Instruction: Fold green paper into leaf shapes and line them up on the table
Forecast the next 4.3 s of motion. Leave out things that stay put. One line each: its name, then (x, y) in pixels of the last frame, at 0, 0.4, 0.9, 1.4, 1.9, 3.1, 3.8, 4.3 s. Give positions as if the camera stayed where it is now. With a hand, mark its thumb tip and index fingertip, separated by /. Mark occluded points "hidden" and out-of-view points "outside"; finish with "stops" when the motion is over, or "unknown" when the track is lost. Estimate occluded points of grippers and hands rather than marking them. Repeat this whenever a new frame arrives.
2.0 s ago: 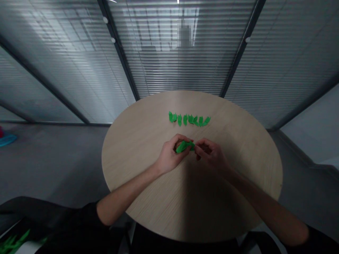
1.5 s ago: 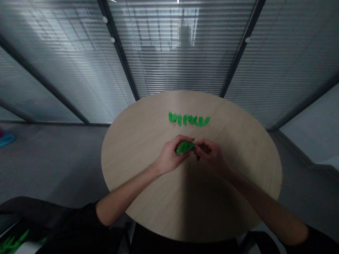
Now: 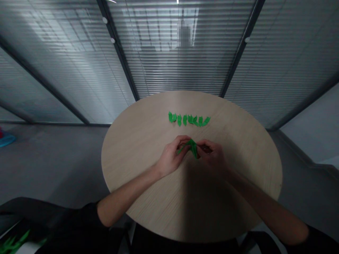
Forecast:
folded green paper: (192, 146) (192, 146) (192, 146) (192, 145) (190, 144) (187, 141) stops
left hand: (189, 147)/(190, 141) (189, 147)/(190, 141) (190, 147)/(189, 140) (194, 148)/(192, 146) (192, 145)/(191, 145) (191, 144)/(188, 145) (192, 144)/(187, 148) (192, 144)/(188, 148)
right hand: (193, 147)/(194, 150) (193, 148)/(192, 151) (193, 147)/(193, 150) (193, 147)/(194, 150) (199, 143)/(195, 153) (194, 147)/(195, 151) stops

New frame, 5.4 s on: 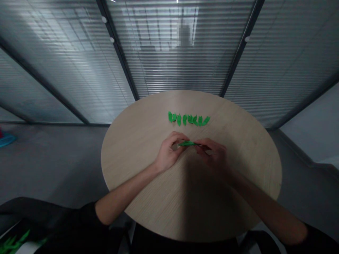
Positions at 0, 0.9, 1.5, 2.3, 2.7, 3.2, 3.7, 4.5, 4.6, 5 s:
folded green paper: (188, 144) (194, 138) (194, 142) (191, 141) (192, 142) (192, 142) (193, 142) (193, 148) (194, 148) (196, 148)
left hand: (188, 145)/(189, 143) (188, 141)/(189, 140) (188, 144)/(190, 139) (191, 147)/(189, 142) (192, 147)/(190, 145) (191, 149)/(190, 140) (189, 147)/(191, 136) (187, 150)/(187, 145) (187, 150)/(187, 148) (187, 152)/(189, 151)
right hand: (196, 146)/(193, 144) (197, 139)/(198, 141) (199, 140)/(199, 143) (193, 144)/(191, 151) (191, 150)/(195, 135) (193, 147)/(193, 140) (190, 150)/(194, 140) (194, 154)/(195, 144) (195, 154)/(196, 145) (199, 155)/(196, 149)

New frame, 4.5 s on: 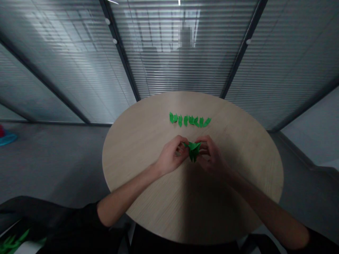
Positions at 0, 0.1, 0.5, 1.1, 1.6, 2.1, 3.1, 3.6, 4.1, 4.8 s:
folded green paper: (194, 150) (195, 150) (197, 150) (197, 149) (199, 147) (200, 148) (201, 147) stops
right hand: (195, 155)/(196, 145) (196, 156)/(197, 146) (200, 157)/(197, 151) (196, 153)/(194, 151) (198, 149)/(196, 148) (197, 149)/(195, 148) (198, 147)/(200, 148) stops

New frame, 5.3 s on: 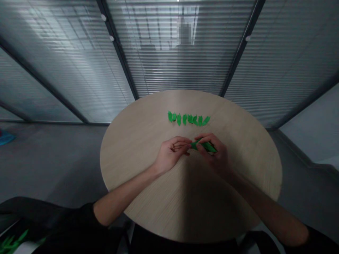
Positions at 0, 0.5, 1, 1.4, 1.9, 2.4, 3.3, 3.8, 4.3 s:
folded green paper: (202, 146) (202, 147) (200, 148) (200, 148) (197, 147) (194, 145) (191, 145) (192, 145) (195, 148)
right hand: (198, 144)/(199, 145) (197, 145)/(199, 144) (196, 147)/(197, 146) (195, 148)/(197, 144) (194, 150)/(195, 144) (194, 148)/(195, 149) (194, 149)/(192, 149) (195, 149)/(194, 148) (196, 147)/(197, 150)

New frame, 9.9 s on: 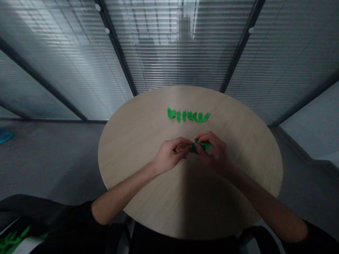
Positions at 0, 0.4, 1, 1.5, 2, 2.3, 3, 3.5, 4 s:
folded green paper: (198, 147) (195, 146) (193, 143) (191, 143) (191, 144) (190, 145) (189, 144) (189, 144) (185, 144)
left hand: (193, 148)/(193, 147) (192, 146)/(190, 146) (191, 147)/(188, 146) (190, 147)/(186, 147) (190, 147)/(187, 144) (191, 146)/(188, 141) (189, 146)/(187, 141) (192, 148)/(191, 144) (190, 146)/(188, 145)

